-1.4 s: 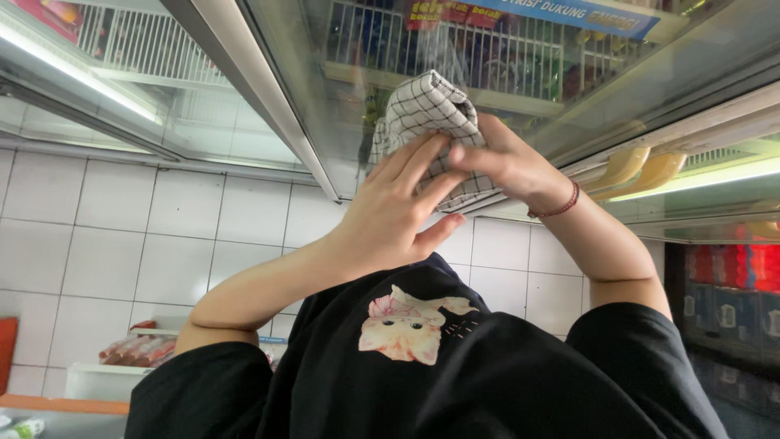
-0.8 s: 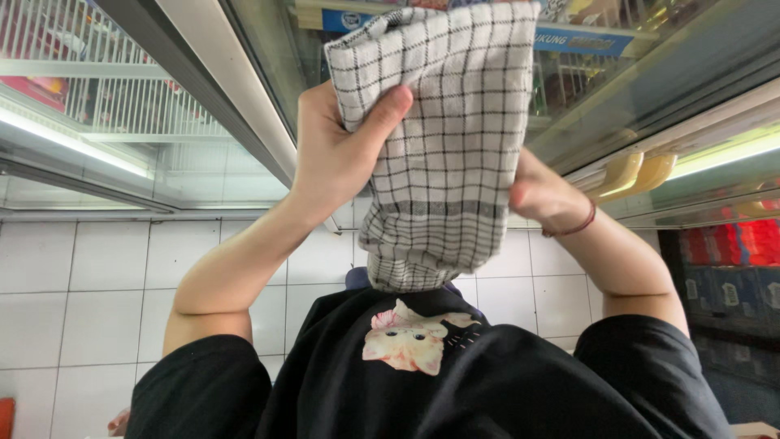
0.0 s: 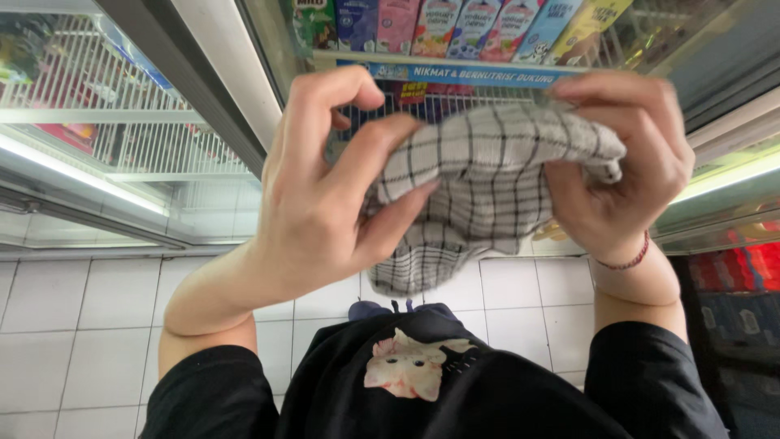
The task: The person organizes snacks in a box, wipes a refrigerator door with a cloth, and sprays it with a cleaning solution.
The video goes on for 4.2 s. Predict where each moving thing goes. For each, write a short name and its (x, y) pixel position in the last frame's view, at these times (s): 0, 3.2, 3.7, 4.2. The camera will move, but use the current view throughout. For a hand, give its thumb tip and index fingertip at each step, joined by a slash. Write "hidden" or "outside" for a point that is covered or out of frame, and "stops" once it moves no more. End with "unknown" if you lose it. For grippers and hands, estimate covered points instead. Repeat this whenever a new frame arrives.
white checkered cloth: (481, 183) outside outside outside
left hand: (408, 178)/(396, 123) outside unknown
right hand: (547, 134)/(558, 110) outside outside outside

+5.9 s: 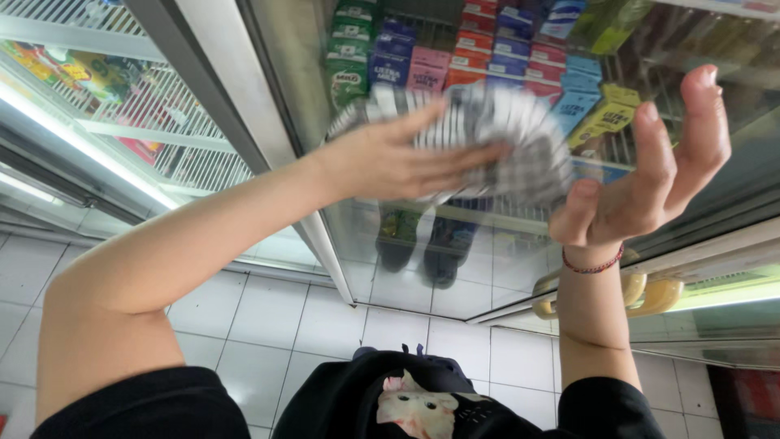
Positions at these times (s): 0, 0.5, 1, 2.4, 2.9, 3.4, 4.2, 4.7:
white checkered cloth: (469, 140) (364, 84) hidden (639, 228) (598, 255) (580, 202) (400, 248) (401, 240)
left hand: (453, 166)/(494, 139) (345, 125)/(345, 93) unknown
right hand: (589, 179)/(642, 108) (495, 179)/(530, 117) (567, 234)/(598, 193) outside (704, 313)/(715, 292) (625, 297)/(631, 278) (469, 273)/(470, 258) (451, 289)/(452, 277)

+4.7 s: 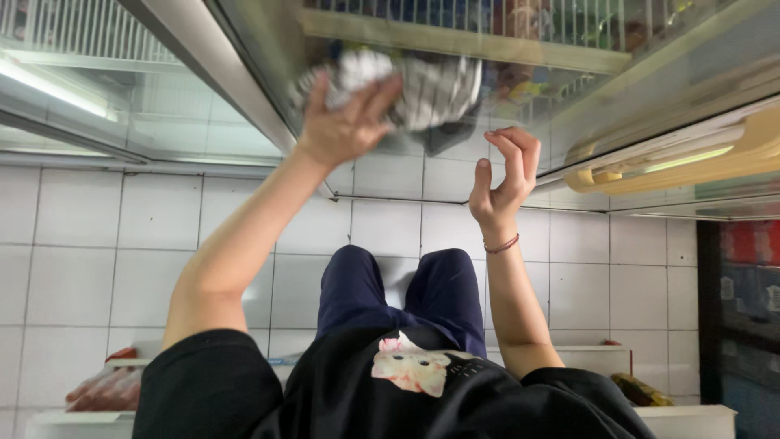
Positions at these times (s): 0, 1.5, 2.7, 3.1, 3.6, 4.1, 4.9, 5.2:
white checkered cloth: (396, 89) (543, 126) (450, 156) (399, 191) (373, 170) (317, 167) (393, 185) (390, 191)
left hand: (377, 117)/(386, 96) (522, 125)/(537, 110) (432, 174)/(438, 162) (393, 195)/(405, 193) (371, 180)/(376, 169) (326, 173)/(317, 165) (389, 189)/(392, 180) (385, 196)/(389, 192)
right hand: (485, 158)/(488, 139) (507, 196)/(510, 188) (476, 203)/(478, 197) (435, 209)/(435, 203) (403, 210)/(401, 205) (388, 212)/(385, 207) (412, 214)/(410, 210) (434, 213)/(432, 208)

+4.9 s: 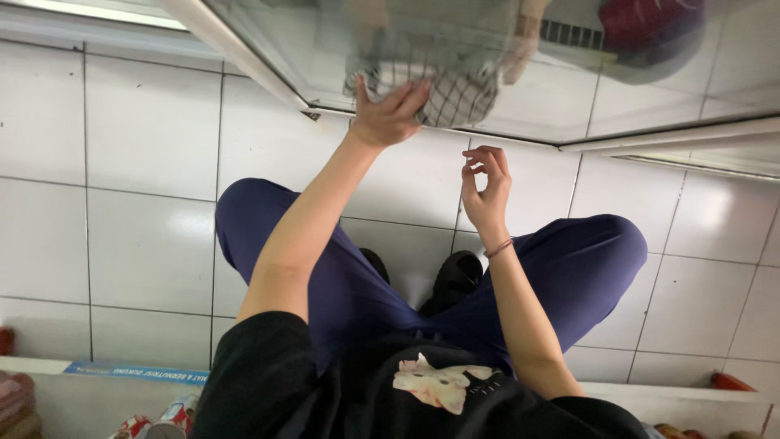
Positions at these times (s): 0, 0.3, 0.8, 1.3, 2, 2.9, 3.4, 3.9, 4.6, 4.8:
white checkered cloth: (433, 95) (420, 109) (464, 127) (582, 126) (563, 142) (461, 167) hidden hidden hidden hidden
left hand: (421, 103)/(431, 81) (411, 119)/(421, 110) (471, 123)/(504, 126) (564, 128)/(603, 125) (555, 148)/(560, 141) (460, 226)/(452, 187) unknown
right hand: (469, 164)/(465, 153) (514, 165)/(512, 153) (570, 179)/(570, 170) (601, 188)/(605, 177) (610, 204)/(613, 194) (483, 180)/(461, 143) unknown

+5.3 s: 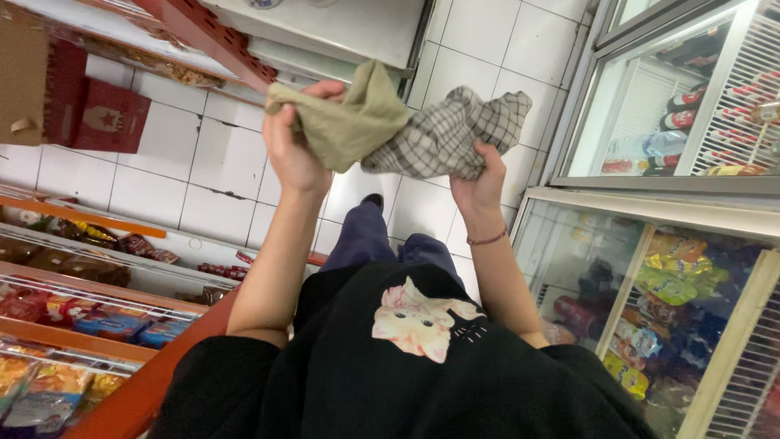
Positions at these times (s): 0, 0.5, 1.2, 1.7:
white checkered cloth: (448, 134) (410, 60) (400, 62) (400, 62)
olive green cloth: (345, 118) (321, 157) (371, 148) (411, 176)
left hand: (289, 106)/(302, 96) (282, 124)/(308, 123) (341, 125)/(348, 123) (360, 131)/(359, 124)
right hand: (480, 142)/(471, 122) (434, 63)/(443, 48) (430, 106)/(417, 99) (428, 159)/(422, 146)

